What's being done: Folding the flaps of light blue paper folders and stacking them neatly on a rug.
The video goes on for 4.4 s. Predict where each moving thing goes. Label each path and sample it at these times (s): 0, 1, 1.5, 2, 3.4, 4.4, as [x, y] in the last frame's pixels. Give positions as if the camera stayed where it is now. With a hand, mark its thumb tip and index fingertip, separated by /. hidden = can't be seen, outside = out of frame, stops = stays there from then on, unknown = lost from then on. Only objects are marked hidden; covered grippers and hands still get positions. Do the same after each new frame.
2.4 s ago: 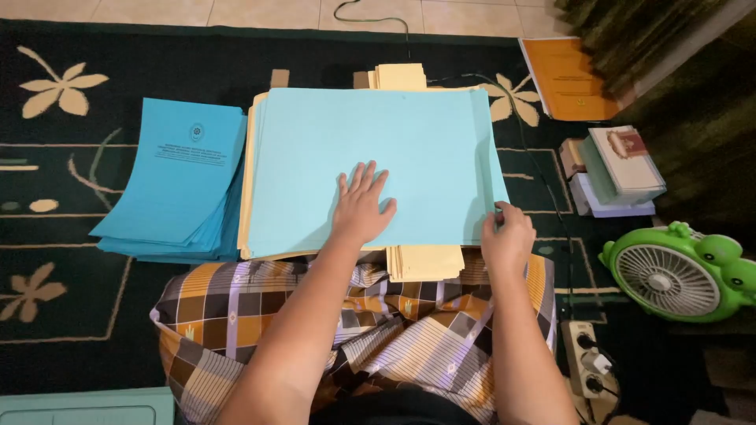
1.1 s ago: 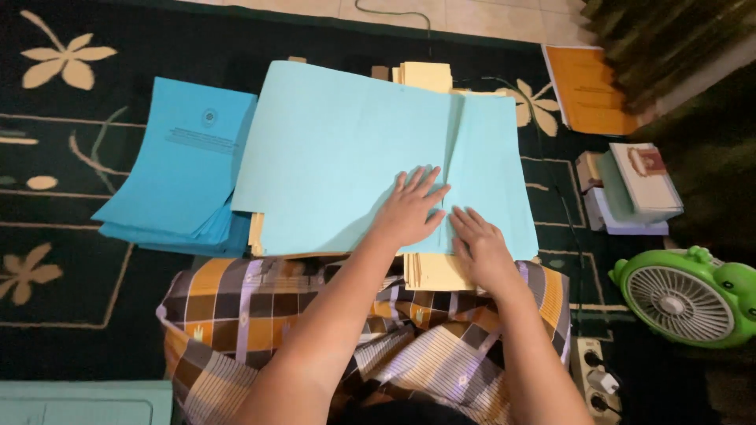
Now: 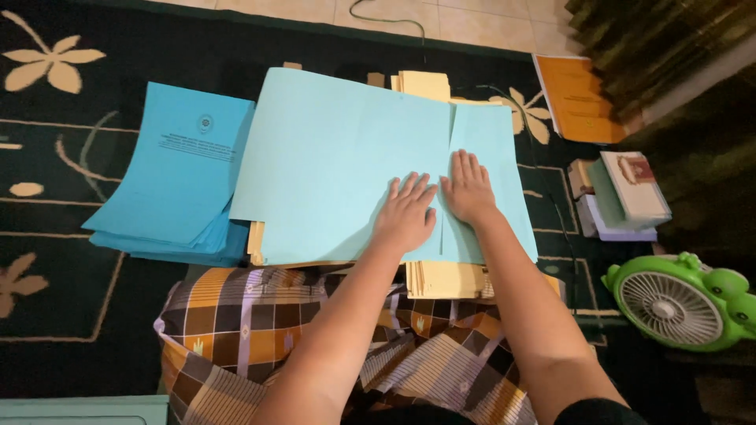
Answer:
light blue paper folder: [348, 168] [351, 170] [358, 172] [359, 169] [405, 182] [386, 199]
left hand: [435, 211]/[436, 188] [415, 200]/[410, 176] [421, 214]/[418, 187] [414, 213]/[414, 187] [385, 205]/[393, 199] [323, 206]/[324, 203]
right hand: [443, 177]/[455, 156] [446, 133]/[458, 117] [450, 163]/[458, 143] [448, 161]/[457, 141] [535, 227]/[536, 220] [436, 254]/[436, 233]

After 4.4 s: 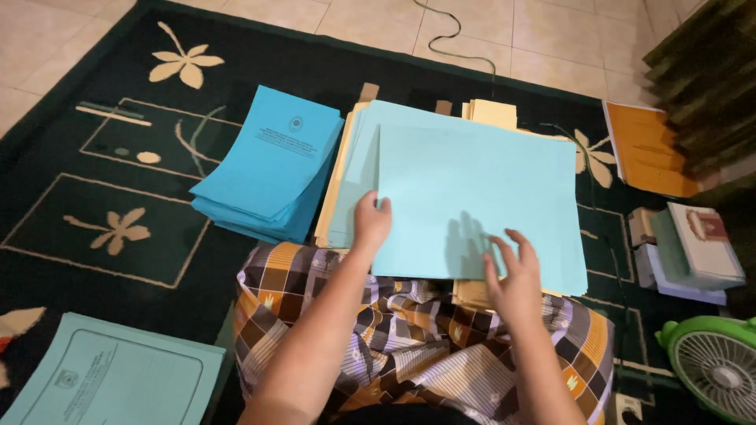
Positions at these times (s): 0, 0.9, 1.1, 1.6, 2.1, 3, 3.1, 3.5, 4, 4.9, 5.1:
left hand: [387, 202]/[387, 201] [420, 200]/[405, 174] [421, 202]/[405, 175] [419, 201]/[400, 174] [417, 199]/[399, 172] [419, 197]/[402, 170] [418, 197]/[401, 170] [418, 206]/[403, 178] [409, 196]/[396, 175] [444, 242]/[431, 210] [457, 276]/[435, 227]
right hand: [487, 257]/[490, 238] [462, 222]/[479, 199] [459, 214]/[477, 194] [458, 189]/[475, 171] [454, 177]/[471, 159] [452, 150]/[470, 132] [453, 151]/[469, 132] [462, 201]/[478, 181] [470, 214]/[485, 194] stops

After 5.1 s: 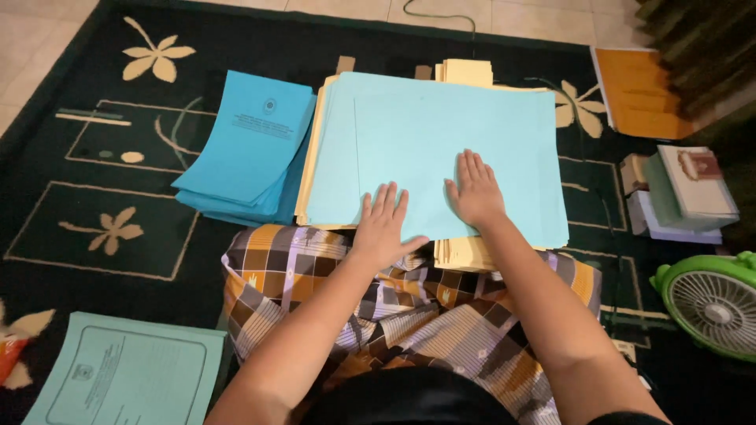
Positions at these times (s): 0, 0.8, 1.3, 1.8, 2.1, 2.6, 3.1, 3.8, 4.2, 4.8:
light blue paper folder: [418, 169] [410, 167] [378, 164] [257, 274] [83, 300] [112, 378] [112, 389] [104, 391] [101, 384] [129, 375]
left hand: [429, 239]/[406, 194] [414, 234]/[416, 201] [361, 255]/[380, 265] [215, 328]/[212, 309] [88, 401]/[91, 390] outside outside outside outside [197, 300]/[201, 293]
right hand: [445, 180]/[461, 159] [434, 180]/[440, 165] [417, 245]/[408, 231] [296, 290]/[300, 247] [171, 282]/[154, 263] [178, 328]/[168, 319] [185, 336]/[173, 322] [176, 358]/[163, 328] [165, 352]/[152, 319] [452, 207]/[450, 199]

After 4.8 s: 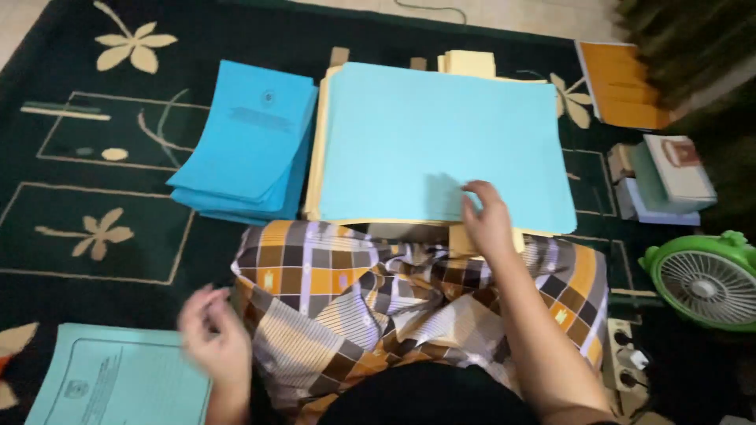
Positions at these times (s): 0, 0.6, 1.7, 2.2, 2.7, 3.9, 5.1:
left hand: [214, 302]/[218, 295] [611, 375]/[626, 363] [356, 178]/[324, 178] [336, 182]/[321, 175] [332, 182]/[322, 176] [339, 185]/[339, 193] [328, 201]/[322, 193]
right hand: [465, 198]/[463, 189] [493, 211]/[495, 203] [535, 201]/[547, 189] [535, 204]/[541, 196] [535, 203]/[541, 197] [532, 207]/[542, 199] [550, 199]/[596, 183]

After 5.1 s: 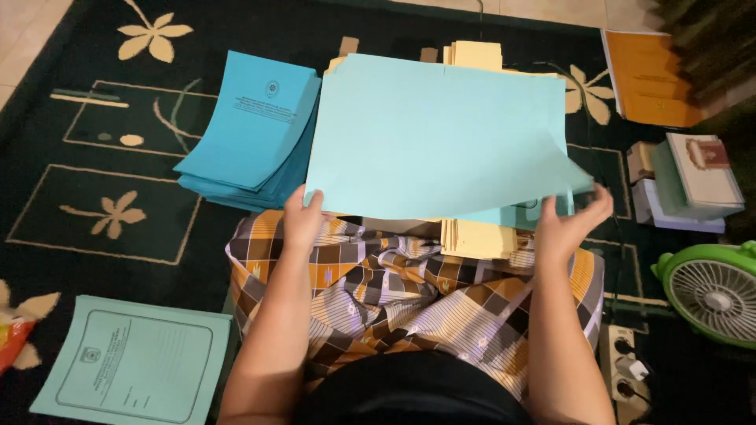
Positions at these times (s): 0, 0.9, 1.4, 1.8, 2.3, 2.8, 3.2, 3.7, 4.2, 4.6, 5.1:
light blue paper folder: [439, 139] [416, 127] [409, 147] [416, 137] [399, 139] stops
left hand: [319, 192]/[314, 183] [310, 192]/[304, 182] [283, 193]/[280, 183] [301, 193]/[272, 161] [473, 174]/[476, 158] [481, 189]/[483, 160] [474, 177]/[471, 148] [472, 175]/[470, 148] [465, 176]/[463, 148] [459, 165]/[456, 138] [460, 169]/[456, 141]
right hand: [549, 198]/[597, 184] [544, 184]/[561, 165] [524, 189]/[539, 185] [518, 199]/[539, 176] [493, 201]/[490, 195] [492, 175]/[496, 151] [486, 161]/[496, 140] [482, 112]/[496, 95] [475, 178]/[490, 158] [475, 122]/[493, 103] [477, 118]/[494, 101]

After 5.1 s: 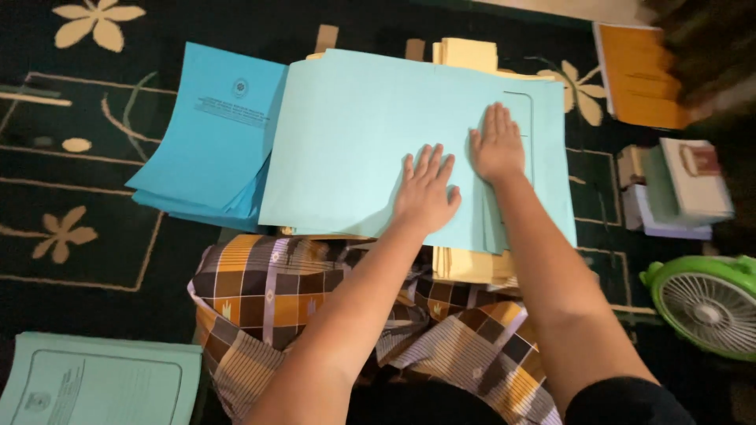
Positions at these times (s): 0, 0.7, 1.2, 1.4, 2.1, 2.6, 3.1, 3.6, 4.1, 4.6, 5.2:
light blue paper folder: [384, 151] [381, 151] [384, 152] [381, 152] [386, 153] [434, 142] [466, 148] [429, 161] stops
left hand: [457, 190]/[451, 157] [454, 192]/[447, 161] [451, 189]/[446, 160] [451, 187]/[446, 160] [441, 189]/[440, 167] [420, 193]/[432, 193] [400, 184]/[410, 183] [387, 183]/[377, 165] [406, 193]/[389, 162] [400, 180]/[395, 152] [401, 180]/[386, 149]
right hand: [473, 130]/[491, 110] [468, 147]/[486, 125] [473, 122]/[490, 104] [467, 173]/[483, 151] [530, 196]/[530, 191] [560, 191]/[570, 182] [562, 173]/[560, 153] [404, 224]/[413, 204] [461, 219]/[481, 196] [457, 177]/[483, 155] [450, 176]/[477, 150]

